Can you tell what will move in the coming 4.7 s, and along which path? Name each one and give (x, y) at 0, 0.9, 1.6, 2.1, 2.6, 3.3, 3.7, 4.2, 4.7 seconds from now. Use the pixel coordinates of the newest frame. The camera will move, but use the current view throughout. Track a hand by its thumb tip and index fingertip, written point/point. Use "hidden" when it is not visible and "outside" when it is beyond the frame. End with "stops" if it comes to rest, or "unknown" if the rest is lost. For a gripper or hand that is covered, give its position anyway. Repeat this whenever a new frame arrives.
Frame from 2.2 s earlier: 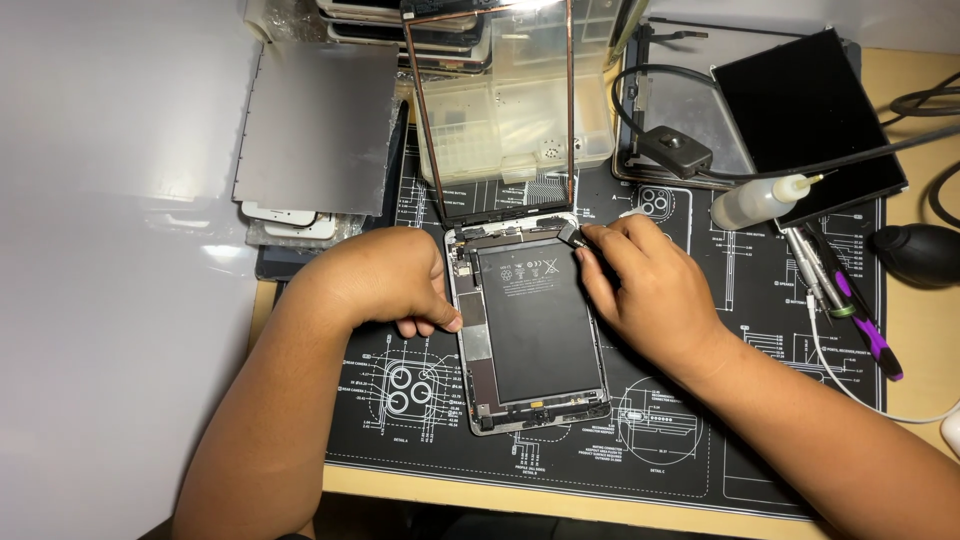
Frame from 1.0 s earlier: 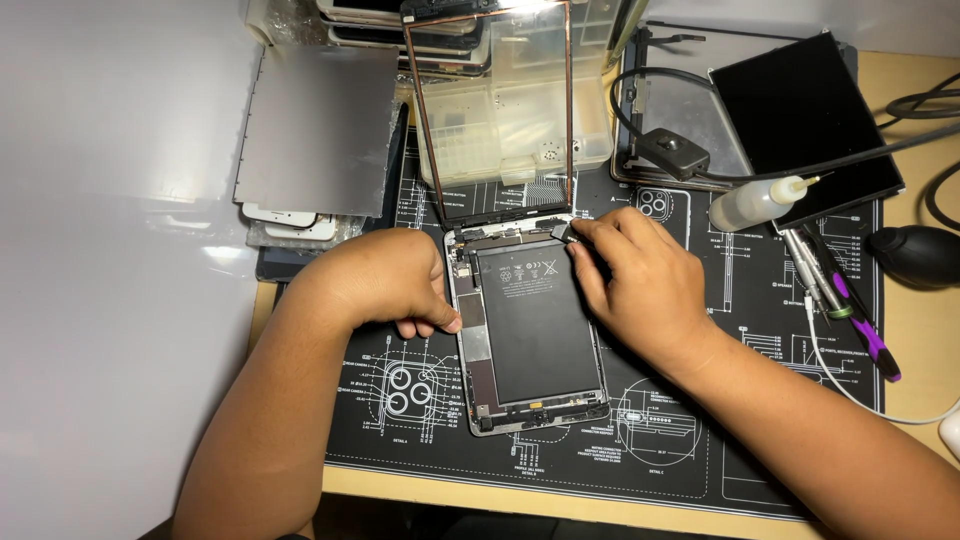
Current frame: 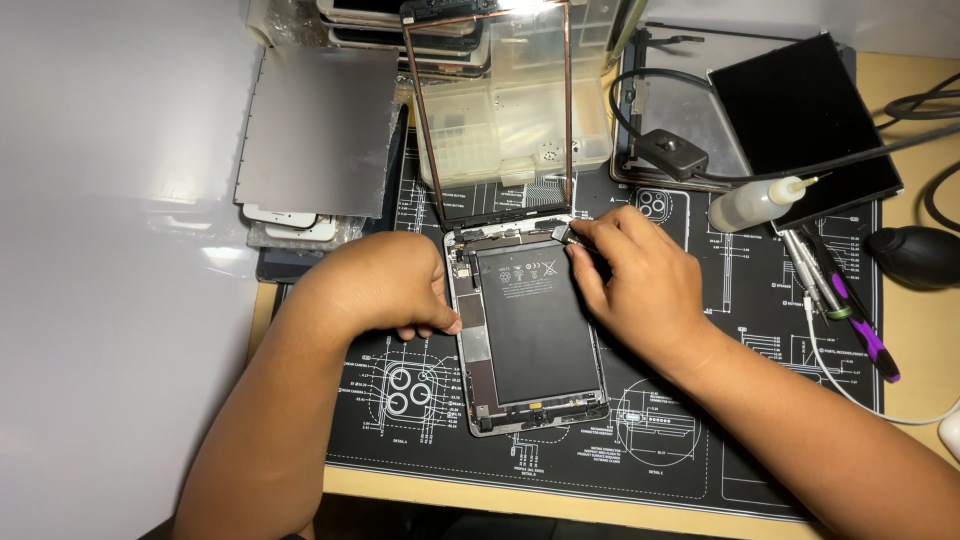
left hand: (448, 332)/(433, 331) (530, 233)/(530, 246) (526, 217)/(531, 230) (526, 224)/(530, 235) (524, 218)/(528, 225) (542, 216)/(532, 218) (543, 219)/(533, 219) (557, 228)/(542, 229) (570, 226)/(550, 231)

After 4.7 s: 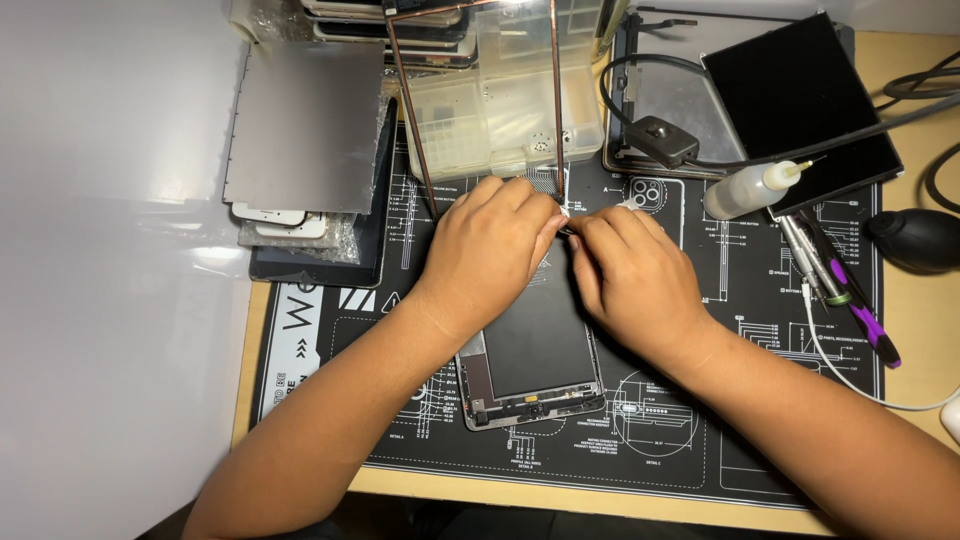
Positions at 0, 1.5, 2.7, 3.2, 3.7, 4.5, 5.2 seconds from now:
flat black and silver pry tool: hidden (608, 263) (604, 270) (599, 271) (600, 270) (586, 272) (581, 274)
left hand: (559, 217)/(540, 222) (516, 227)/(518, 229) (467, 213)/(471, 200) (422, 217)/(426, 217) (424, 268)/(411, 267) (426, 262)/(419, 250) (424, 263)/(416, 248)

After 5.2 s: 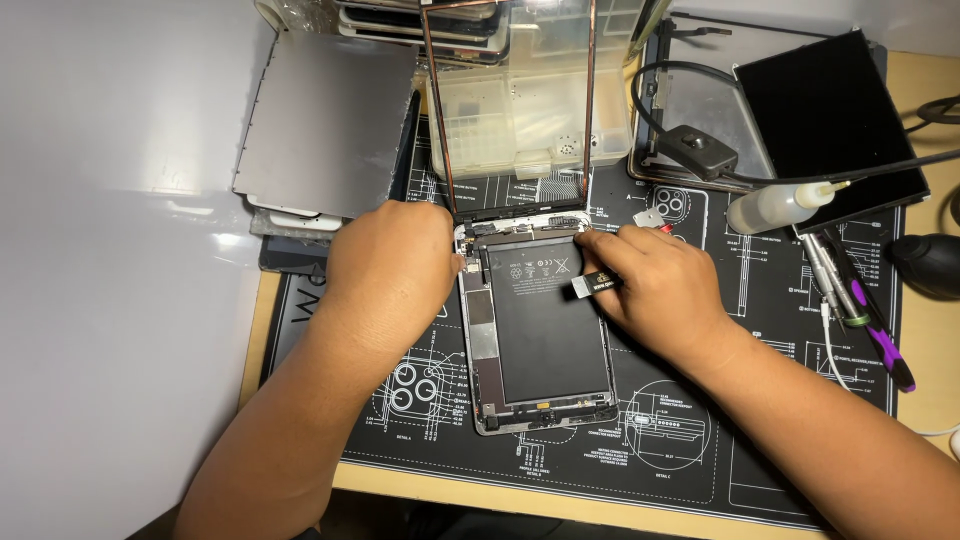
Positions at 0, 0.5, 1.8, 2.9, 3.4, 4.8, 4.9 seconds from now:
flat black and silver pry tool: (602, 282) (597, 282) (595, 287) hidden (651, 315) hidden hidden
silver precision screwdriver with red cap: (669, 233) (669, 233) (669, 233) (669, 233) (674, 256) (590, 197) (576, 199)
right hand: (595, 259)/(585, 244) (593, 262)/(578, 241) (597, 271)/(575, 237) (662, 359)/(682, 356) (670, 280)/(709, 279) (579, 222)/(626, 162) (564, 217)/(604, 176)

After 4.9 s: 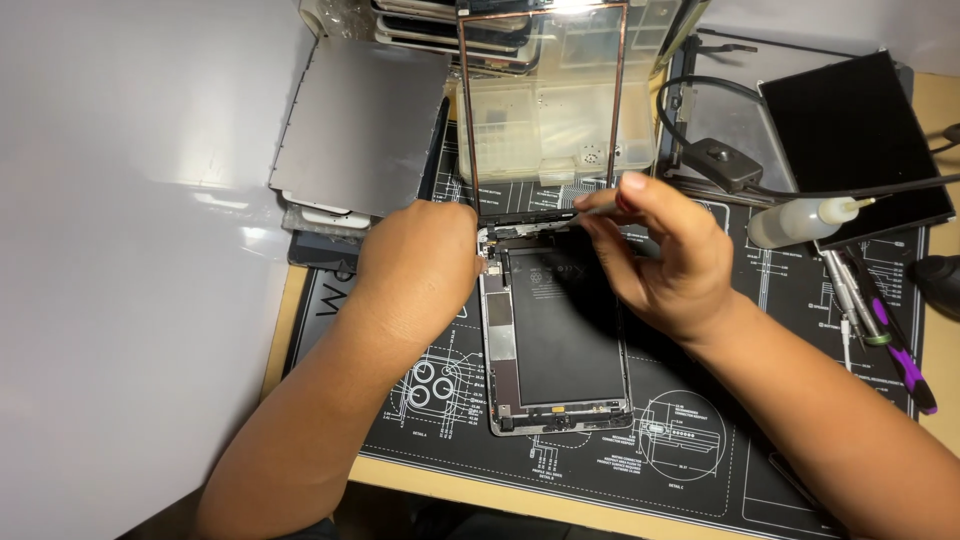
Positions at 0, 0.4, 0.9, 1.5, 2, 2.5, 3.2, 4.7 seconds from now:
silver precision screwdriver with red cap: (603, 207) (578, 214) (575, 211) (580, 213) (593, 211) (607, 208) (571, 225) (584, 216)
left hand: (475, 262)/(457, 258) (466, 267)/(456, 251) (466, 266)/(456, 250) (469, 265)/(461, 248) (471, 263)/(469, 244) (473, 263)/(469, 243) (468, 263)/(464, 245) (469, 265)/(462, 252)
right hand: (589, 224)/(633, 185) (577, 224)/(599, 191) (571, 218)/(593, 181) (561, 220)/(574, 187) (554, 248)/(540, 217) (573, 230)/(569, 194) (557, 233)/(575, 195) (571, 224)/(591, 184)

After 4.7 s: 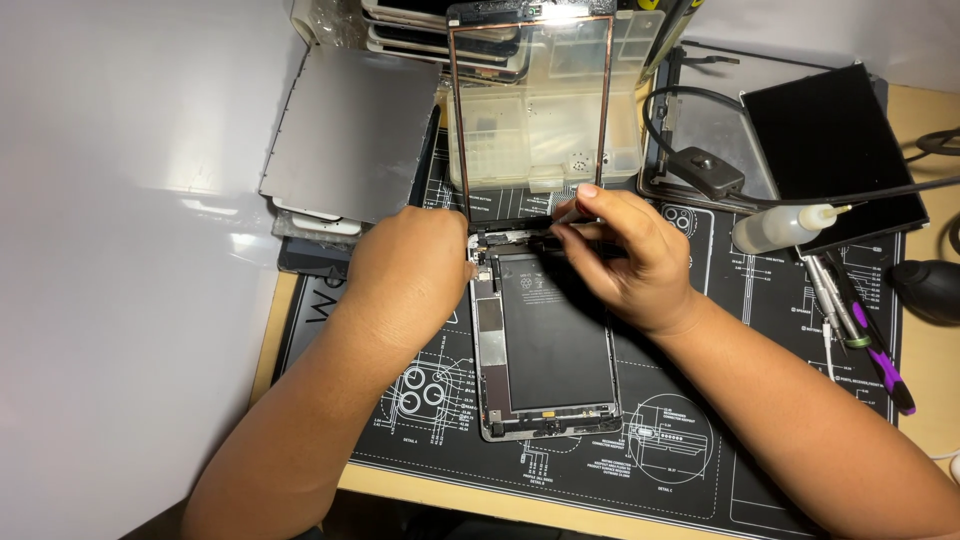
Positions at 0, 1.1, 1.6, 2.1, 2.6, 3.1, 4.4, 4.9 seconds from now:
silver precision screwdriver with red cap: (567, 218) (570, 213) (573, 213) (642, 201) (711, 253) (703, 245) (665, 282) (692, 276)
right hand: (558, 227)/(577, 188) (562, 226)/(584, 184) (572, 225)/(603, 173) (629, 217)/(664, 171) (710, 261)/(728, 245) (707, 254)/(712, 238) (637, 264)/(635, 258) (658, 257)/(652, 253)

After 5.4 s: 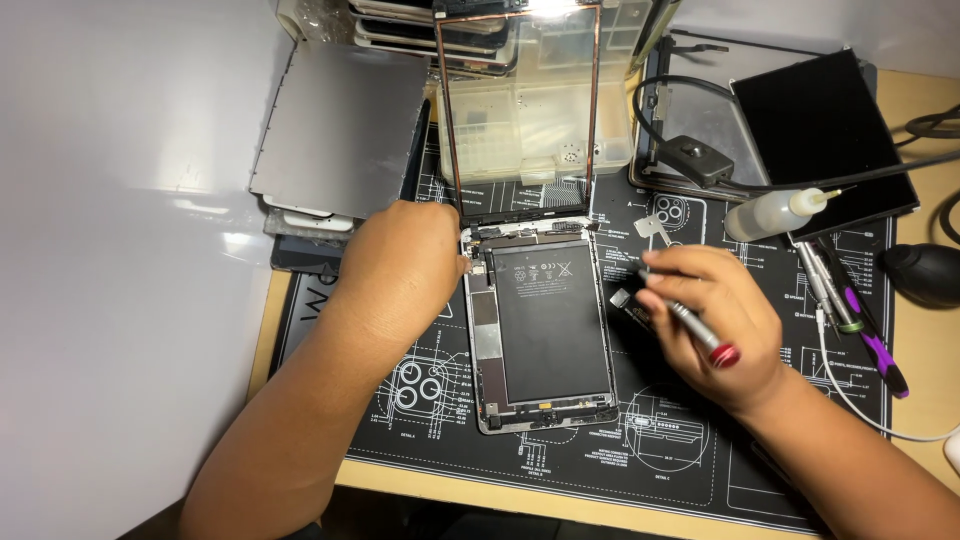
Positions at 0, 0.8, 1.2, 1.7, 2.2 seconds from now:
silver precision screwdriver with red cap: (686, 315) (558, 220) (554, 211) (545, 216) (533, 216)
left hand: (449, 265)/(445, 246) (440, 250)/(438, 256) (427, 253)/(435, 264) stops
right hand: (639, 289)/(645, 284) (543, 232)/(586, 186) (538, 225)/(581, 178) (528, 229)/(561, 188) (525, 224)/(537, 191)

